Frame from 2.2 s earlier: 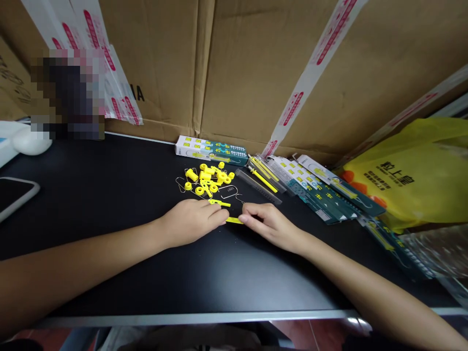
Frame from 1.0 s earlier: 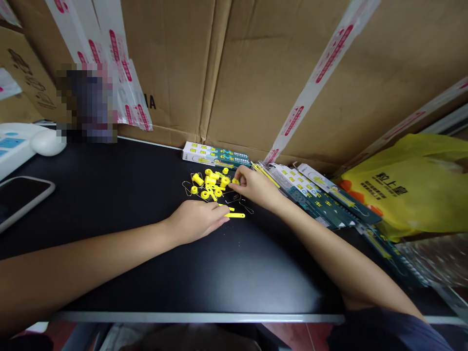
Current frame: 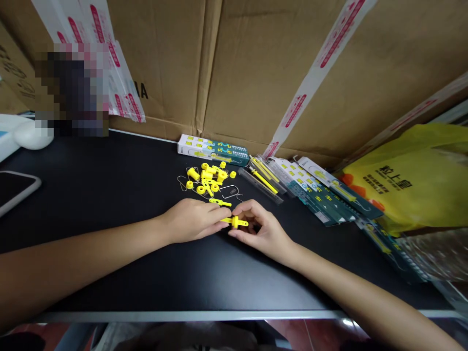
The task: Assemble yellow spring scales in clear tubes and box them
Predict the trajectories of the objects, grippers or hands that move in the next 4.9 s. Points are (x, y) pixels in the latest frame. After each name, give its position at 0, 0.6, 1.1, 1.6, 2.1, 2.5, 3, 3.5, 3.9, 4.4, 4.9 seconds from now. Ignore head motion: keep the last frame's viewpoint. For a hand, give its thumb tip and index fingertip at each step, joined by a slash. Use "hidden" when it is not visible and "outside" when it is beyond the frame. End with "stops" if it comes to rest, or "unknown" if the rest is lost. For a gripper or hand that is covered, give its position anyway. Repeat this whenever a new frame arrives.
long yellow scale rod with spring: (228, 221) (225, 217) (224, 218) (226, 206) (224, 207) (222, 208) (223, 206) (228, 233) (213, 195) (205, 184) (205, 187)
metal wire hook: (240, 197) (240, 197) (240, 197) (240, 197) (241, 201) (251, 209) (256, 210) (247, 230) hidden hidden hidden
left hand: (225, 224)/(224, 219) (226, 225)/(230, 210) (213, 218)/(223, 216) (223, 209)/(227, 206) (222, 210)/(226, 207) (222, 211)/(226, 208) (223, 211)/(225, 207) (226, 231)/(224, 229) (218, 197)/(219, 197) (214, 187)/(210, 193) (216, 190)/(211, 195)
right hand: (231, 234)/(235, 218) (236, 225)/(238, 220) (237, 225)/(238, 222) (251, 204)/(252, 199) (250, 207)/(250, 206) (258, 214)/(259, 214) (242, 213)/(252, 213) (232, 235)/(237, 232) (233, 222)/(223, 214) (221, 195)/(225, 216) unknown

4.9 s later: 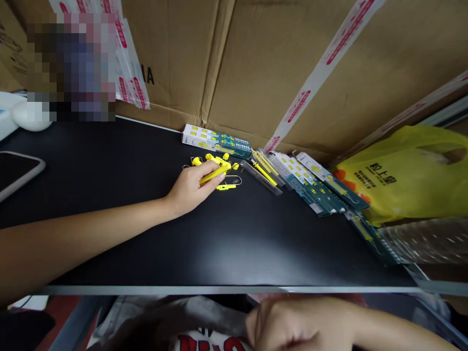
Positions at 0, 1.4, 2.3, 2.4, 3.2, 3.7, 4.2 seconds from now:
long yellow scale rod with spring: (212, 175) (228, 189) (217, 191) (218, 195) (224, 193) (222, 200) (221, 203)
metal wire hook: hidden (240, 194) (234, 193) (233, 196) (225, 202) (230, 203) (228, 206)
left hand: (223, 178)/(218, 183) (224, 190)/(224, 193) (219, 194)/(217, 199) (219, 196)/(217, 200) (221, 194)/(224, 190) (218, 202)/(214, 203) (221, 205)/(212, 205)

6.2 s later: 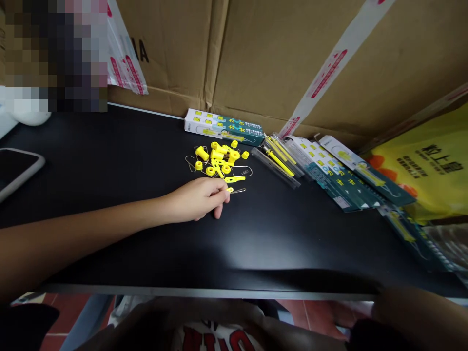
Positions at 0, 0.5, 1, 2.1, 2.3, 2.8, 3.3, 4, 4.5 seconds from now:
long yellow scale rod with spring: (229, 190) (230, 190) (229, 192) (228, 200) (228, 199) (229, 201) stops
metal wire hook: (238, 191) (239, 191) (238, 195) (236, 202) (236, 202) (235, 203) (236, 200) hidden hidden
left hand: (230, 195)/(225, 204) (228, 197)/(226, 205) (228, 198)/(226, 207) (229, 203)/(220, 212) (228, 203)/(222, 212) (227, 204)/(219, 212) (228, 202)/(227, 202) (225, 210)/(232, 206) (234, 203)/(230, 212)

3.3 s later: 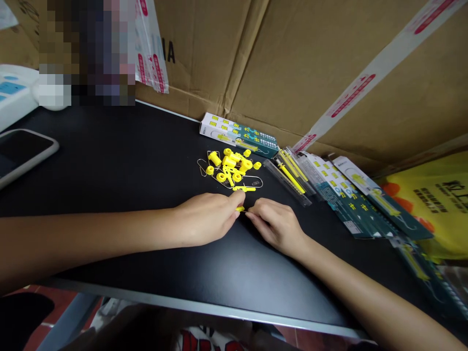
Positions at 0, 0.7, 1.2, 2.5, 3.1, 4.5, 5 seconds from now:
long yellow scale rod with spring: (239, 209) (241, 210) (242, 212) (244, 209) (238, 217) (242, 208) (245, 190)
metal wire hook: (246, 212) hidden hidden (256, 207) (253, 224) (266, 218) (268, 220)
left hand: (237, 212)/(236, 212) (233, 220)/(240, 216) (244, 215)/(239, 223) (254, 214)/(259, 200) (255, 236)/(238, 207) (242, 208)/(230, 201) (246, 209)/(264, 199)
right hand: (248, 215)/(253, 224) (250, 217)/(256, 228) (250, 214)/(255, 222) (254, 212)/(253, 215) (249, 216)/(249, 215) (257, 216)/(250, 211) (260, 199)/(257, 212)

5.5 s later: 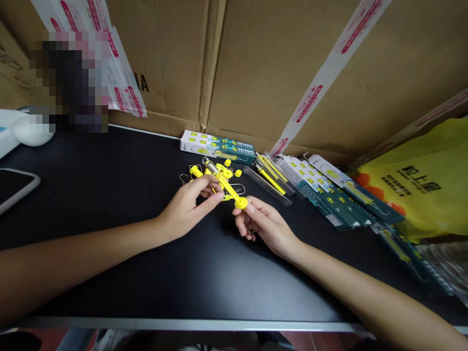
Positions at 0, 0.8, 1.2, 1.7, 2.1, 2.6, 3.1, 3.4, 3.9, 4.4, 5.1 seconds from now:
long yellow scale rod with spring: (228, 188) (209, 171) (219, 200) (224, 216) (222, 216) (203, 211) (199, 215) hidden hidden hidden hidden
round yellow end cap: (241, 203) hidden hidden (188, 242) (187, 238) (186, 233) (183, 236) hidden hidden hidden hidden
metal wire hook: (251, 228) hidden hidden hidden hidden (168, 243) (167, 252) (166, 256) (177, 265) (192, 254) (193, 255)
short yellow spring hanger: (229, 197) (229, 197) (229, 197) (229, 197) (229, 197) (229, 197) (224, 199) (227, 209) (241, 209) (244, 216) (242, 219)
left hand: (223, 193)/(227, 184) (212, 174)/(223, 172) (228, 202)/(234, 197) (233, 216)/(232, 224) (232, 222)/(239, 212) (218, 192)/(221, 198) (222, 191)/(225, 201) (226, 198)/(226, 209) (227, 204)/(228, 211) (228, 208)/(227, 217) (229, 212)/(228, 217)
right hand: (246, 203)/(236, 215) (237, 215)/(228, 216) (246, 208)/(239, 203) (244, 210)/(244, 211) (244, 204)/(249, 210) (248, 199)/(247, 203) (235, 211)/(227, 199) (235, 214)/(230, 208) (242, 207)/(240, 198) (242, 208)/(244, 207) (239, 211)/(240, 212)

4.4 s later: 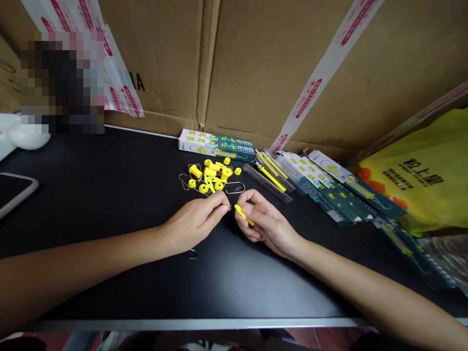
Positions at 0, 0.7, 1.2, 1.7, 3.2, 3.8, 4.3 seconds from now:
metal wire hook: (193, 254) (193, 255) (196, 249) (196, 249) (188, 246) (179, 249) (173, 255)
short yellow spring hanger: (244, 214) (241, 219) (244, 217) (240, 216) (231, 219) stops
left hand: (227, 207)/(227, 216) (228, 212)/(228, 216) (230, 214)/(229, 216) (231, 215)/(230, 217) (233, 214)/(227, 215) stops
right hand: (242, 207)/(244, 205) (239, 210)/(240, 210) (240, 207)/(242, 209) (238, 208)/(241, 212) (236, 219)/(233, 219) (237, 220)/(235, 222) (240, 219)/(240, 220)

